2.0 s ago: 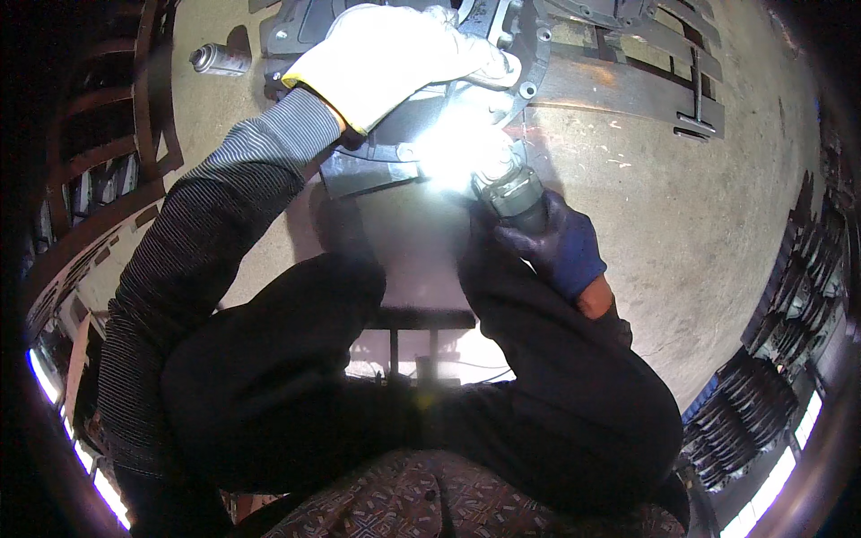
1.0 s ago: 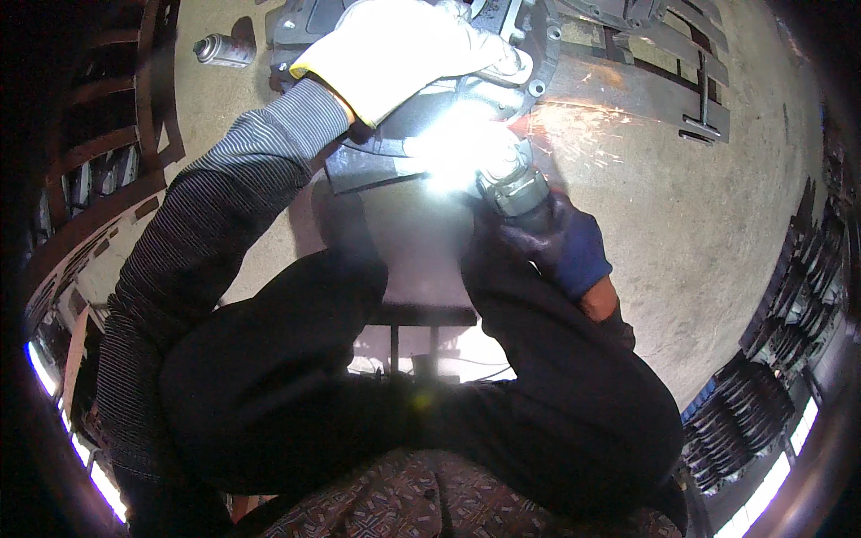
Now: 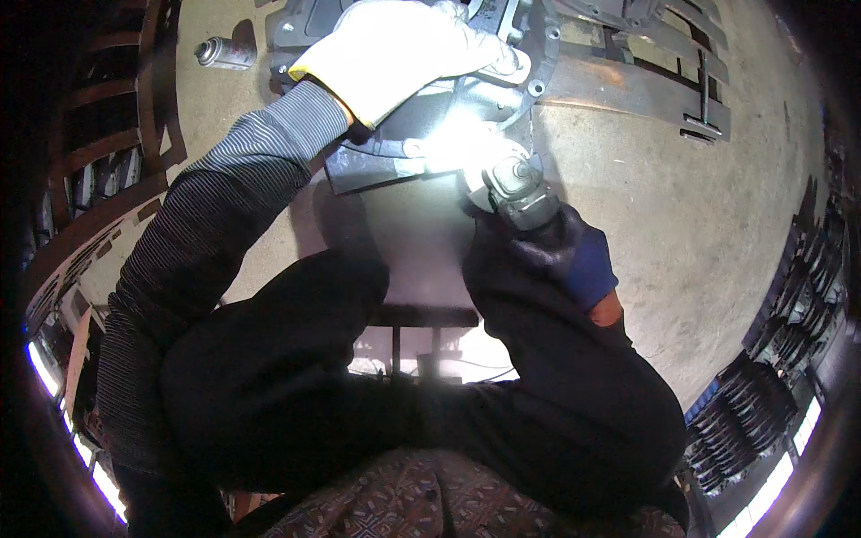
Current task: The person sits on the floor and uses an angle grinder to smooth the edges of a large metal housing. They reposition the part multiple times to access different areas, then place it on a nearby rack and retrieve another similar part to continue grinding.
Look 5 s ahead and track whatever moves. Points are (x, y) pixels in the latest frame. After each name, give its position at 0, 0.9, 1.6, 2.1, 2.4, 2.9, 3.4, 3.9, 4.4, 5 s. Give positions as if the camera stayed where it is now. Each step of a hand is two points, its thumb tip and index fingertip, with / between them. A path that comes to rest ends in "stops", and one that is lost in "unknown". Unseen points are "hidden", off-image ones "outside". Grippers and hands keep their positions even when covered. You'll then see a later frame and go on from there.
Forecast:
left hand: (466, 65)/(460, 54) (500, 60)/(493, 64) (453, 55)/(454, 25) (447, 55)/(466, 34) (456, 55)/(459, 33) (477, 78)/(497, 58) (476, 76)/(493, 54) (473, 71)/(490, 53) (469, 65)/(494, 47) (474, 62)/(475, 41)

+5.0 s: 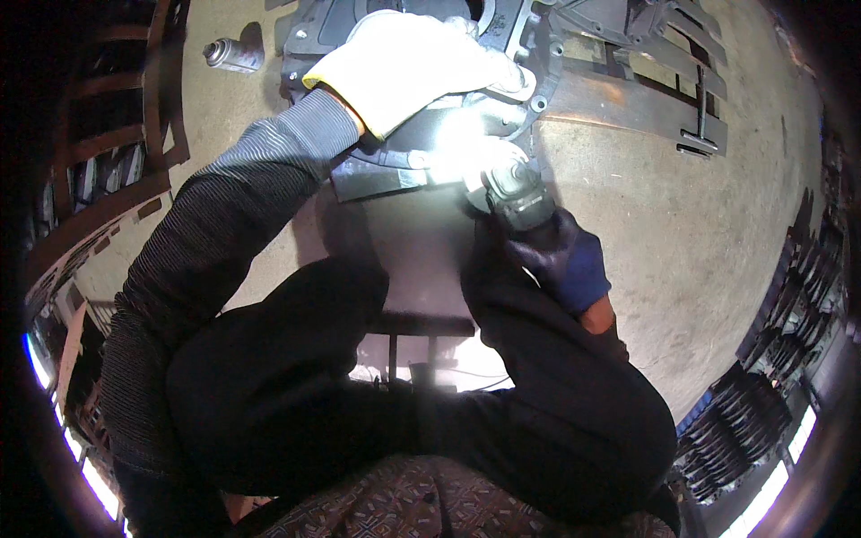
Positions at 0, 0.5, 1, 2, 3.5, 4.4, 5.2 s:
angle grinder: (519, 199) (515, 199) (523, 209) (516, 203) (517, 205) (517, 208) (532, 212)
round gray metal housing: (421, 59) (423, 61) (424, 60) (424, 61) (424, 60) (438, 51) (433, 44)
left hand: (480, 77)/(481, 55) (478, 79)/(470, 48) (465, 75)/(467, 48) (469, 70)/(470, 45) (461, 71)/(492, 52) (469, 79)/(489, 59) (459, 71)/(472, 48)

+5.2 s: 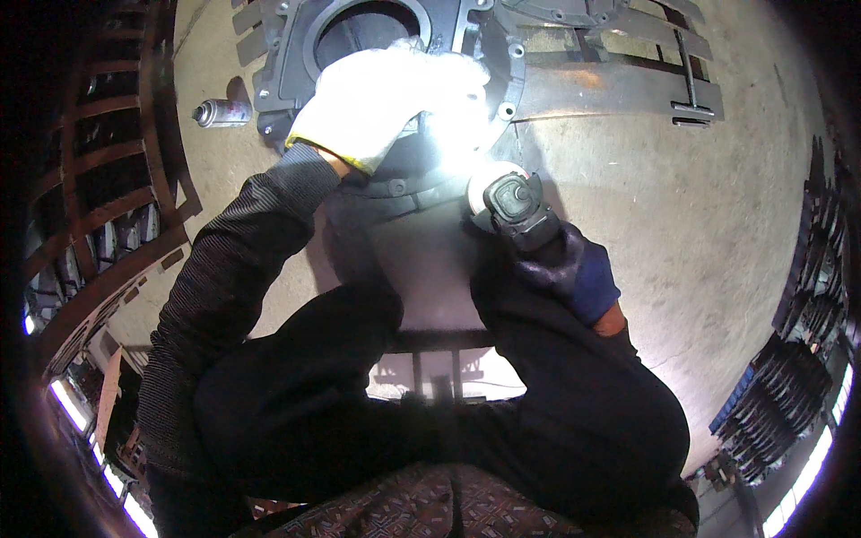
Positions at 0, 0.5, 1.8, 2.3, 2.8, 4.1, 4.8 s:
angle grinder: (525, 218) (526, 210) (485, 227) (471, 220) (488, 231) (494, 220) (526, 218)
round gray metal housing: (390, 75) (372, 64) (385, 79) (384, 79) (387, 76) (402, 76) (399, 72)
left hand: (421, 95)/(430, 69) (416, 82)/(451, 57) (436, 112)/(426, 82) (434, 118)/(430, 83) (425, 116)/(424, 79) (447, 101)/(442, 76) (396, 101)/(418, 74)
right hand: (518, 265)/(542, 218) (521, 258)/(545, 225) (493, 277)/(508, 224) (479, 271)/(495, 219) (502, 288)/(510, 233) (497, 271)/(517, 217) (524, 273)/(542, 227)

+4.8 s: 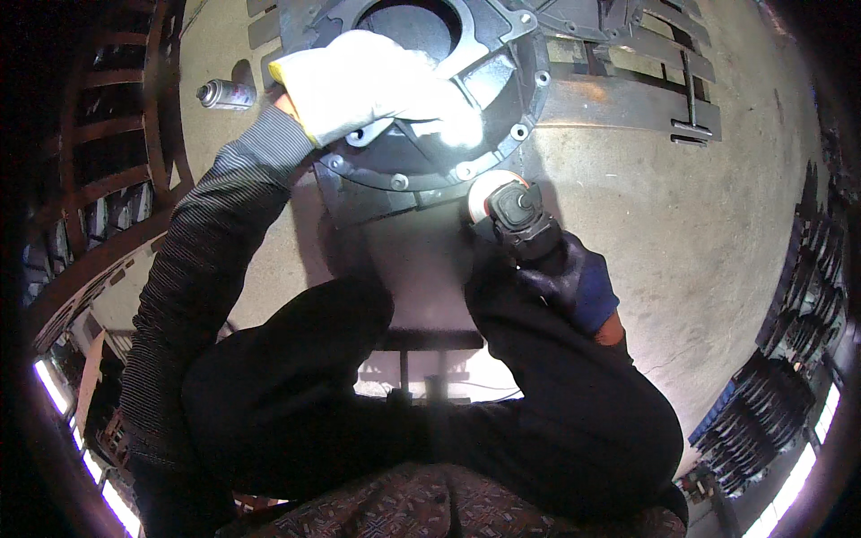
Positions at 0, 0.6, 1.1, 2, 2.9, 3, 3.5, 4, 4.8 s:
angle grinder: (525, 222) (504, 220) (493, 239) (519, 226) (520, 224) (520, 223) (563, 219) (580, 244) (592, 242)
round gray metal housing: (414, 67) (411, 71) (409, 72) (425, 67) (396, 65) (394, 65) (385, 71) (381, 79) (381, 81)
left hand: (409, 96)/(433, 72) (447, 97)/(478, 87) (456, 105)/(477, 85) (457, 113)/(478, 80) (386, 102)/(405, 76) (405, 95)/(439, 74) (364, 94)/(383, 66) (373, 113)/(376, 84) (377, 114)/(375, 80)
right hand: (520, 276)/(539, 232) (505, 270)/(523, 221) (500, 284)/(513, 238) (515, 279)/(531, 240) (517, 279)/(533, 237) (515, 276)/(531, 234) (556, 264)/(570, 245) (568, 268)/(578, 266) (578, 273)/(596, 262)

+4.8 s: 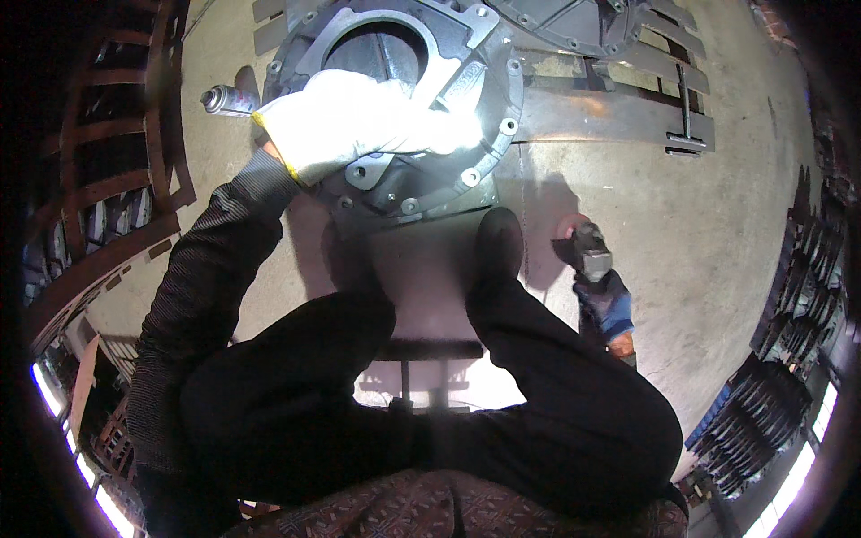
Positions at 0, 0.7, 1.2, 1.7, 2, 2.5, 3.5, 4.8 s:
angle grinder: (589, 253) (623, 277) stops
round gray metal housing: (390, 94) (378, 96) (383, 96) (381, 181) (285, 127) (252, 7) (343, 107) (371, 72)
left hand: (386, 127)/(384, 93) (249, 152)/(233, 116) (291, 145)/(289, 136) (284, 203)/(286, 184) (224, 203)/(205, 170) (238, 135)/(212, 102) (258, 152)/(270, 142) (262, 84)/(280, 60)
right hand: (575, 283)/(593, 272) (586, 234)/(593, 218) (514, 89)/(516, 75) (572, 154)/(575, 134) (599, 115)/(595, 75) (555, 17)/outside (505, 130)/(531, 107) (565, 66)/(591, 49)

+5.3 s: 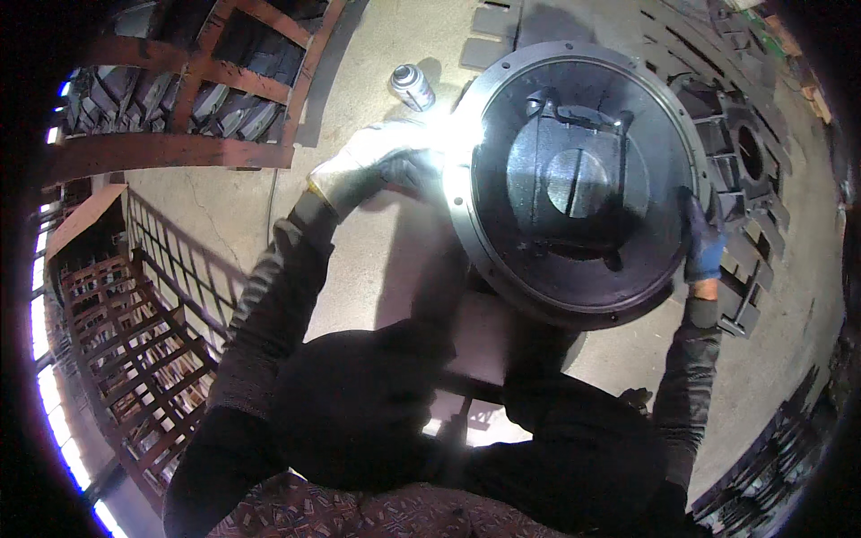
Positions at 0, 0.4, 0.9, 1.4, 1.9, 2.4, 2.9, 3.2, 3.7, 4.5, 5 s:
round gray metal housing: (576, 184) (571, 187) (580, 182) (609, 267) (671, 320) (750, 269) (744, 266) (720, 260) (748, 260) (747, 274) (727, 284)
metal T-handle tool: (740, 313) (740, 313) (740, 313) (740, 313) (740, 313) (738, 309) (715, 314) (738, 367) (770, 388) (771, 361) (760, 378)
left hand: (435, 145)/(443, 143) (470, 171)/(468, 149) (490, 142)/(471, 128) (509, 218)/(510, 205) (598, 246)/(606, 245) (741, 220)/(739, 221) (748, 215)/(729, 216) (709, 199)/(704, 199) (745, 230)/(745, 220) (738, 264)/(744, 254) (709, 278)/(719, 264)
right hand: (685, 205)/(704, 181) (684, 229)/(705, 212) (669, 210)/(685, 199) (679, 298)/(688, 275) (733, 318)/(727, 315) (737, 304)/(728, 306) (716, 302)/(713, 308) (745, 358)/(734, 349) (773, 412)/(773, 383) (774, 399)/(781, 344) (752, 416)/(750, 389)

